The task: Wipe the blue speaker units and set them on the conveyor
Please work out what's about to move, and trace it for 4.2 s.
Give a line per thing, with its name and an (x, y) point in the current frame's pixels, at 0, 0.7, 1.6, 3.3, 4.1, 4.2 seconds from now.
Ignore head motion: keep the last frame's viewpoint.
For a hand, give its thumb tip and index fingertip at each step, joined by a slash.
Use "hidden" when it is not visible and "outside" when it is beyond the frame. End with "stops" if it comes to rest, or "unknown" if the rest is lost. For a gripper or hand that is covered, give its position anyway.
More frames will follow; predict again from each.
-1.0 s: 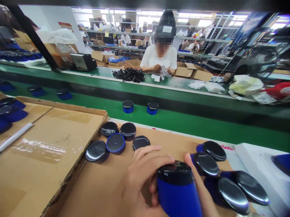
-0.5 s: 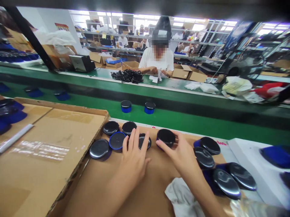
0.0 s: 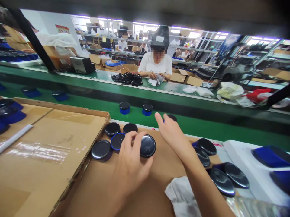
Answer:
blue speaker with glossy black cap: (171, 119) (154, 117) stops
blue speaker with glossy black cap: (147, 147) (169, 175) (174, 172) (171, 162) (173, 120) (172, 120)
left hand: (147, 150)/(146, 133) (182, 202)/(172, 155) (167, 180)/(172, 149) (177, 189)/(172, 150) (117, 148)/(116, 131) (116, 148)/(119, 131)
right hand: (155, 117)/(159, 117) (180, 149)/(158, 164) (185, 162)/(167, 147) unknown

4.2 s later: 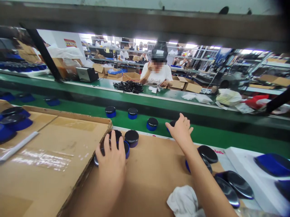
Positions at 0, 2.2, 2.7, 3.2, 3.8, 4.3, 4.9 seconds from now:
blue speaker with black grille: (124, 149) (173, 177) (171, 180) (176, 175) (177, 180) (180, 188) (180, 193)
left hand: (118, 155)/(121, 138) (183, 195)/(167, 161) (177, 200)/(161, 161) (176, 185)/(171, 157) (180, 192)/(178, 166) (181, 213)/(168, 158) (176, 210)/(161, 162)
right hand: (167, 123)/(177, 114) (180, 162)/(167, 160) (172, 164)/(164, 163) (179, 185)/(170, 159) (163, 201)/(172, 165) (171, 201)/(179, 165) (168, 205)/(179, 168)

